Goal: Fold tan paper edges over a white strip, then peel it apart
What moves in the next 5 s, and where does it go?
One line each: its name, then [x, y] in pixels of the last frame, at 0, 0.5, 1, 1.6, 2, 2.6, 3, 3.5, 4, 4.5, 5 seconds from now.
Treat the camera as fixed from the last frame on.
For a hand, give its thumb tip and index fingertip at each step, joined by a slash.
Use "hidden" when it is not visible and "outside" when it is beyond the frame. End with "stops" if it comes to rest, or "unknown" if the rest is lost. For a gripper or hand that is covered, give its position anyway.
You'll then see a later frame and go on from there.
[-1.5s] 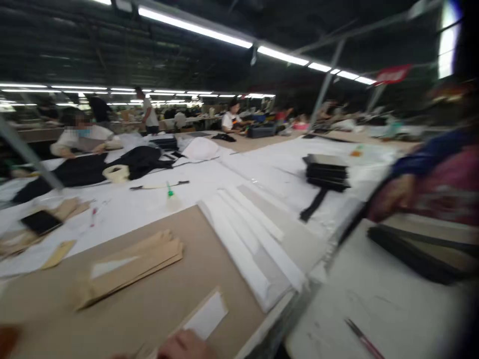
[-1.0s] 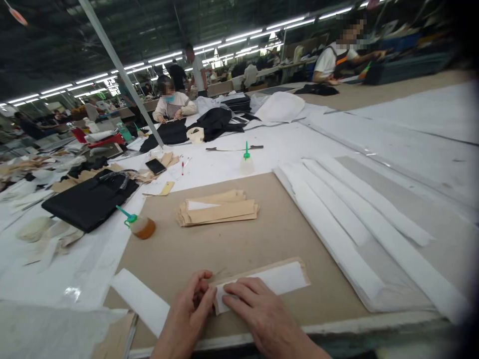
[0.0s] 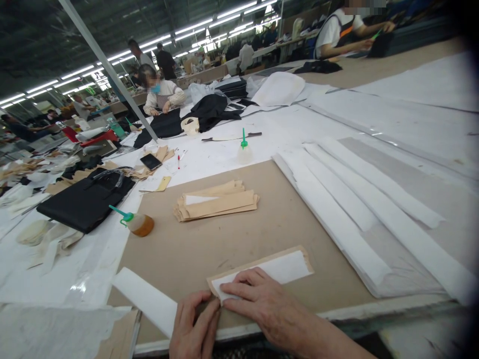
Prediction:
left hand: [212, 313]/[219, 302] [208, 315]/[219, 300] [205, 317]/[220, 297] [208, 320]/[223, 302] [205, 312]/[219, 302] [207, 304]/[219, 290] [206, 297]/[211, 290] [210, 289]/[212, 280] stops
right hand: [242, 311]/[223, 308] [241, 313]/[224, 306] [240, 314]/[223, 305] [241, 310]/[223, 300] [236, 320]/[219, 298] [231, 315]/[220, 297] [226, 303]/[218, 287] stops

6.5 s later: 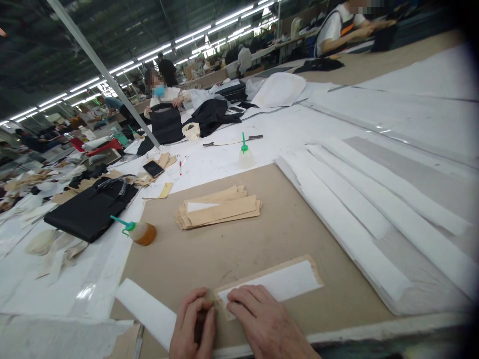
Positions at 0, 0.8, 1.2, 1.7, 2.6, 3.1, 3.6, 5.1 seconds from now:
tan paper strip with white lining: [269, 286] [271, 307] [268, 312] [261, 323] [254, 308] [256, 307] [252, 310] [275, 308]
left hand: [210, 311]/[212, 305] [209, 306]/[210, 287] [207, 312]/[202, 284] [199, 306]/[202, 290] [199, 306]/[201, 304] [199, 315]/[205, 312] [204, 309]/[211, 309] [231, 319]/[236, 307]
right hand: [240, 319]/[225, 309] [231, 312]/[232, 303] [229, 314]/[229, 303] [223, 325]/[219, 311] [222, 300]/[214, 302] [220, 310]/[216, 307] [242, 309]/[236, 308] [307, 312]/[300, 302]

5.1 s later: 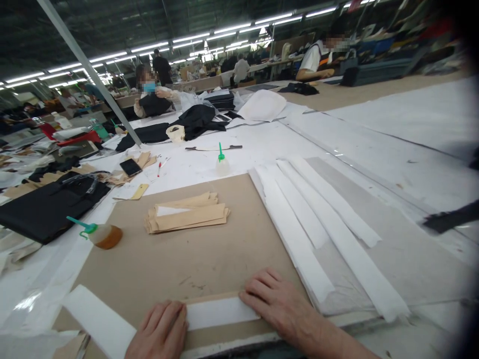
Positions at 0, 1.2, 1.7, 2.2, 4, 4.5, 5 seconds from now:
tan paper strip with white lining: [222, 310] [217, 311] [213, 315] [213, 312] hidden hidden outside
left hand: [180, 321]/[188, 310] [250, 305]/[258, 292] [253, 320]/[254, 296] [162, 324]/[173, 304] unknown
right hand: [248, 313]/[243, 303] [285, 315]/[267, 304] [277, 320]/[255, 294] [272, 315]/[250, 293] unknown

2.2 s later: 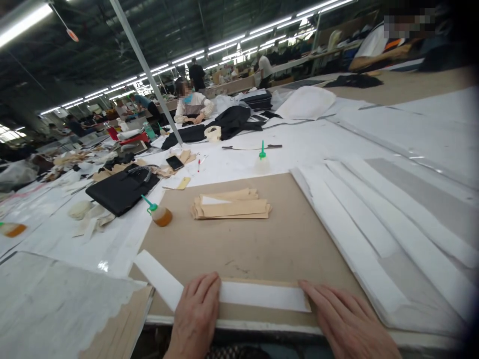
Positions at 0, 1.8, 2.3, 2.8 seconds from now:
tan paper strip with white lining: [262, 295] hidden hidden [244, 323]

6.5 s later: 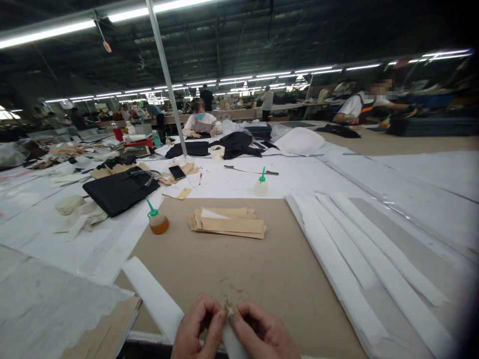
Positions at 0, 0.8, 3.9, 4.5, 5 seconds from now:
tan paper strip with white lining: [234, 341] [239, 338] [241, 327] [264, 304] [259, 291]
left hand: [225, 313]/[221, 328] [215, 304]/[223, 312] [233, 301]/[231, 317] [255, 338]/[248, 318] [228, 284]/[222, 284]
right hand: [229, 312]/[225, 325] [233, 308]/[228, 323] [258, 298]/[240, 307] [298, 263]/[286, 260] [300, 282]/[300, 280]

